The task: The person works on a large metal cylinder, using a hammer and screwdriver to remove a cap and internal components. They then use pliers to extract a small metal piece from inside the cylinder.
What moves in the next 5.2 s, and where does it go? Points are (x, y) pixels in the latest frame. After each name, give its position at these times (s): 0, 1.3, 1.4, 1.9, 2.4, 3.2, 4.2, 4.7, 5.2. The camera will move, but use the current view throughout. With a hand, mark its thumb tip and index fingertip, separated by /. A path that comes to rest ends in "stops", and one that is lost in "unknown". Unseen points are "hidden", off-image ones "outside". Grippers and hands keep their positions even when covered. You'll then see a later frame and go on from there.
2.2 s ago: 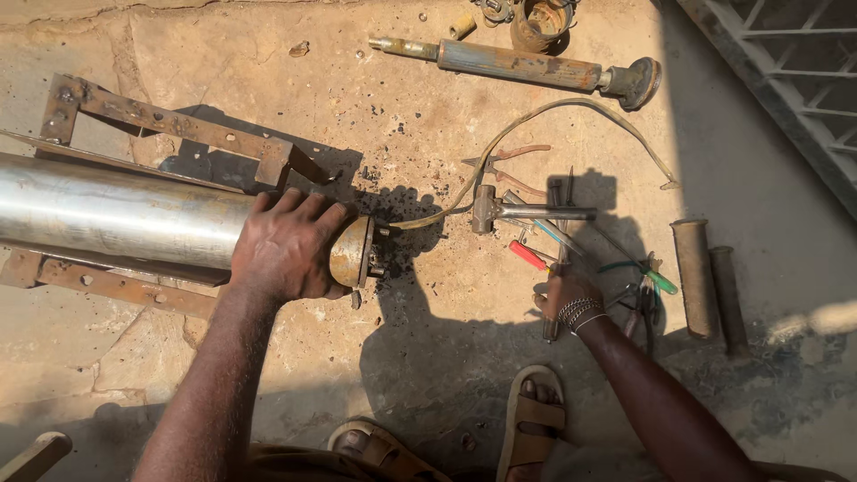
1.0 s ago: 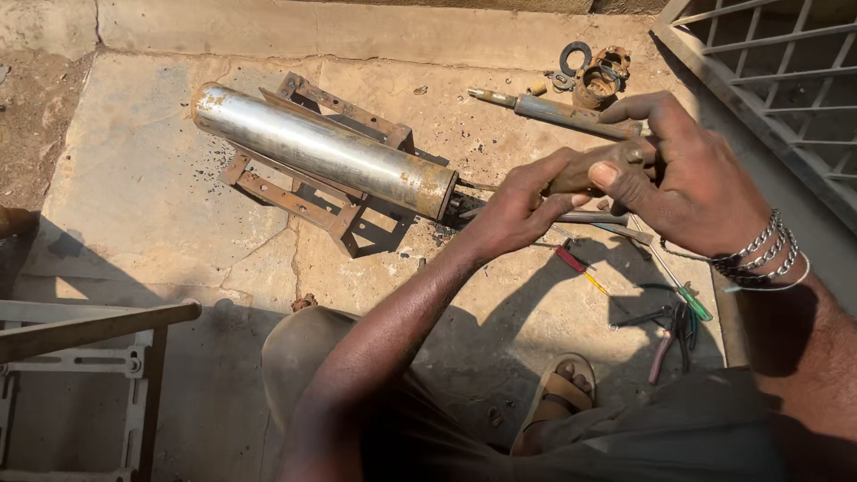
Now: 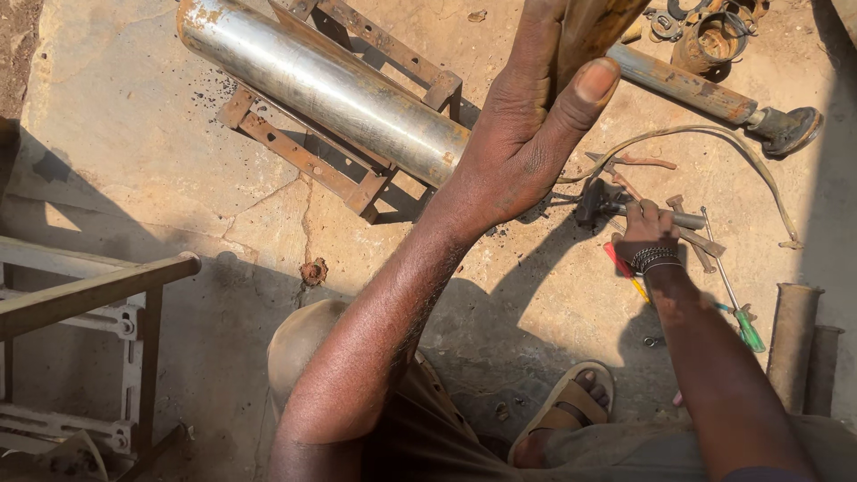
metal hammer: (629, 212) (624, 220) (624, 221) (622, 228) (619, 226) (637, 224) outside outside outside
large brown-handled screwdriver: (583, 54) (695, 85) (700, 80) (695, 81) (673, 64) (724, 100) (711, 65) (703, 52) (651, 53)
left hand: (599, 88)/outside (656, 142)/(665, 52) (655, 146)/(653, 59) (657, 145)/(685, 51) (629, 129)/(632, 46) (689, 144)/(699, 81) (690, 92)/(704, 21) (684, 85)/(695, 16) (637, 94)/(651, 21)
right hand: (606, 237)/(624, 200) (611, 214)/(613, 196) (611, 217)/(614, 196) (606, 224)/(613, 198) (609, 217)/(613, 195) (598, 218)/(615, 200) outside outside outside

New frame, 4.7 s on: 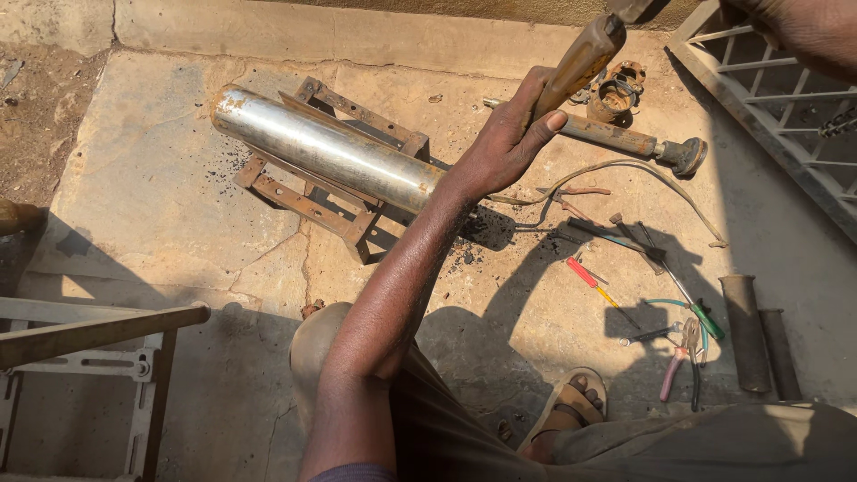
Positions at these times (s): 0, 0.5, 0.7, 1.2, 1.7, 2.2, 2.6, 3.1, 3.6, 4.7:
large steel cylinder: (332, 153) (332, 153) (332, 153) (332, 153) (332, 153) (314, 165) (305, 167) (321, 164) (329, 163) (350, 174)
metal hammer: (643, 8) (607, 22) (620, 124) (605, 298) (620, 312) (620, 312) (620, 312) (620, 312) hidden hidden
large brown-handled screwdriver: (562, 87) (531, 89) (496, 109) (357, 121) (481, 125) (604, 231) (667, 256) stops
red-handled screwdriver: (593, 283) (593, 283) (593, 283) (593, 283) (593, 242) (599, 261) (602, 274) (605, 185) (553, 166) (543, 160)
left hand: (567, 114)/(566, 76) (538, 122)/(539, 81) (507, 134)/(504, 88) (357, 108)/(358, 92) (483, 113)/(482, 104) (419, 270)/(429, 187) (430, 234)/(445, 189) (433, 234)/(446, 202) (445, 224)/(468, 177) (440, 236)/(458, 189)
right hand: (712, 43)/(740, 2) (663, 83)/outside (604, 167)/(640, 90) (595, 292)/(596, 269) (589, 251)/(594, 234) (606, 268)/(615, 276) (607, 278)/(619, 267) (599, 186)/(600, 183) (618, 152)/(558, 157) (594, 120)/(540, 140)

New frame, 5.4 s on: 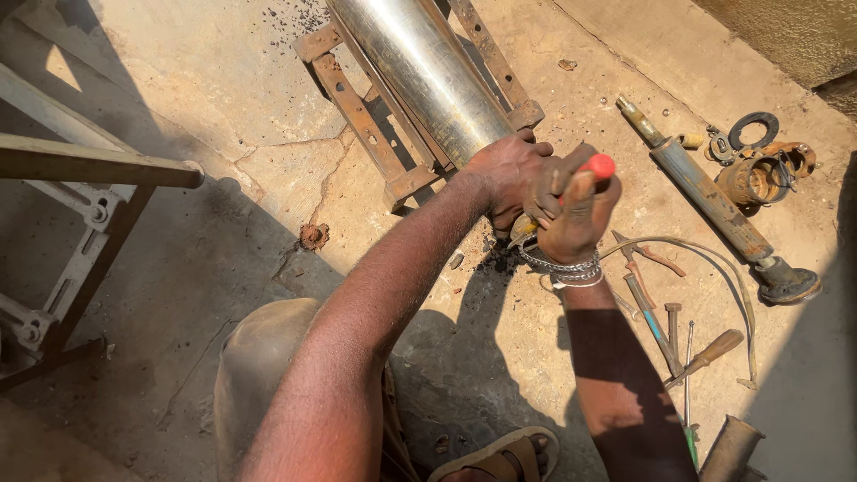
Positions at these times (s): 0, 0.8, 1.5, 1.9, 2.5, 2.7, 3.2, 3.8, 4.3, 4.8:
large steel cylinder: (431, 87) (421, 83) (437, 94) (431, 94) (431, 92) (429, 92) (430, 96) (432, 98) (420, 74) (414, 75)
red-handled screwdriver: (576, 187) (594, 101) (608, 240) (622, 217) (679, 216) (651, 189) (718, 237) (532, 184) (590, 302) (607, 366)
yellowish flat cable: (663, 240) (663, 240) (663, 240) (663, 240) (663, 240) (663, 240) (663, 240) (663, 240) (663, 240) (761, 321)
left hand: (508, 236)/(549, 188) (498, 240)/(543, 186) (506, 222)/(545, 184) (505, 235)/(548, 186) (511, 261)/(552, 189) (513, 266)/(551, 188) (517, 265)/(548, 186) (513, 234)/(547, 188) (509, 258)/(552, 184) (491, 263)/(532, 187)
right hand: (604, 184)/(575, 190) (641, 90)/(600, 125) (686, 252)/(626, 224) (701, 215)/(625, 213) (747, 230)/(692, 188) (727, 188)/(678, 162) (798, 250)/(706, 216) (550, 199)/(534, 210) (572, 280)/(587, 273) (601, 314)/(608, 306)

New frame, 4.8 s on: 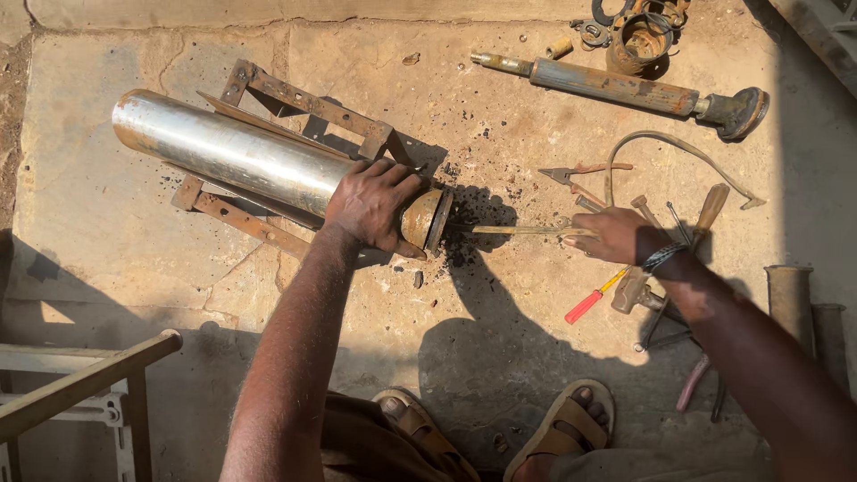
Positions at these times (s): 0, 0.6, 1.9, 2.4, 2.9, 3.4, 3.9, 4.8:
rusty flanged end cap: (439, 221) (438, 220) (786, 298) outside (732, 298) (643, 327) (693, 246) (631, 13)
yellowish flat cable: (609, 201) (681, 341) (681, 341) (521, 202) (444, 164) (240, 226) (328, 246) (379, 300)
left hand: (425, 267)/(420, 182) (410, 263)/(423, 183) (466, 257)/(493, 163) (386, 128)/(376, 78) (375, 169)/(353, 130) (373, 129)/(379, 104) (321, 107)/(264, 48) (366, 196)/(363, 189)
right hand: (570, 244)/(576, 231) (451, 272)/(466, 182) (742, 308)/(837, 262) (795, 325)/outside (747, 284)/(732, 203) (639, 334)/(652, 252) (654, 256)/(669, 201) (632, 29)/outside

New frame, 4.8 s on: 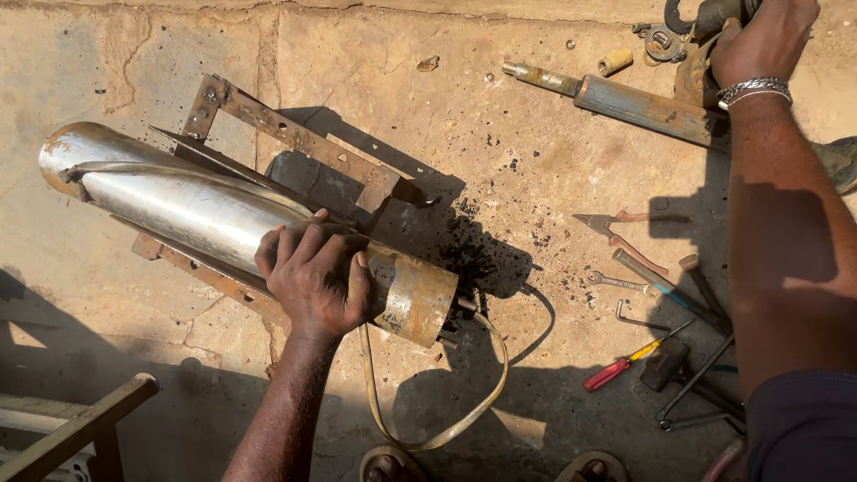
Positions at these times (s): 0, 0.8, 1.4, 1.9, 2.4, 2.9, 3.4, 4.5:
large steel cylinder: (241, 230) (255, 213) (250, 205) (404, 302) (401, 477) outside outside outside
rusty flanged end cap: (723, 16) (626, 51) stops
yellowish flat cable: (372, 388) (550, 141) (470, 250) (470, 250) (470, 250) (470, 250) (470, 250) (675, 331)
left hand: (362, 253)/(358, 240) (218, 187)/(242, 142) (399, 204)/(404, 200) (487, 265)/(518, 241) (491, 314)/(566, 264) (516, 322)/(638, 299) (404, 318)/(363, 282) outside/(460, 428)
right hand: (716, 32)/outside (679, 226)/(599, 181) (438, 254)/(467, 190) (553, 338)/(581, 278) outside/(701, 468) outside outside (762, 276)/(776, 238)

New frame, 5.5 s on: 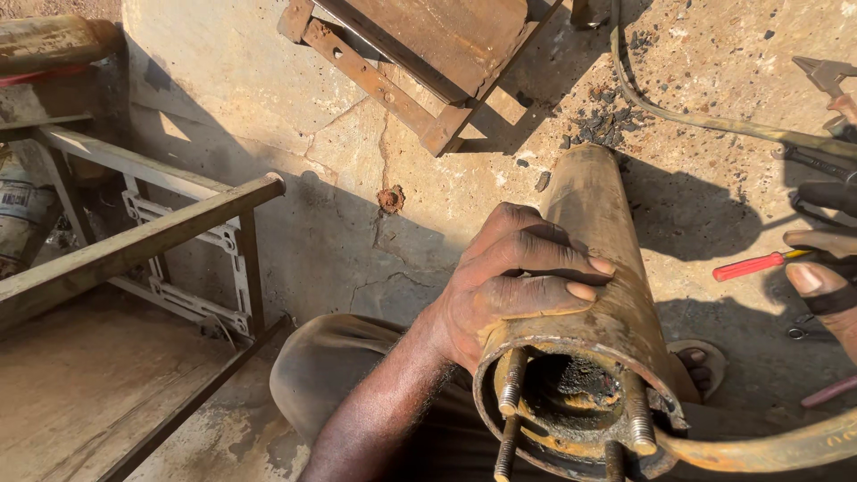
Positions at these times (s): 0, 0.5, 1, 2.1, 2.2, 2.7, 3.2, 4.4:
large steel cylinder: (589, 295) (595, 291) (711, 241) (733, 208) (730, 205) (715, 213) (723, 235) (589, 172)
left hand: (567, 350)/(584, 292) (575, 326)/(586, 284) (681, 337)/(676, 141) (779, 299)/(698, 88) (770, 294)/(691, 96) (768, 321)/(713, 85) (761, 336)/(753, 176) (544, 245)/(476, 80)
right hand: (771, 262)/(791, 228) (757, 263)/(766, 241) (840, 253)/outside (811, 280)/outside (797, 290)/outside outside outside outside

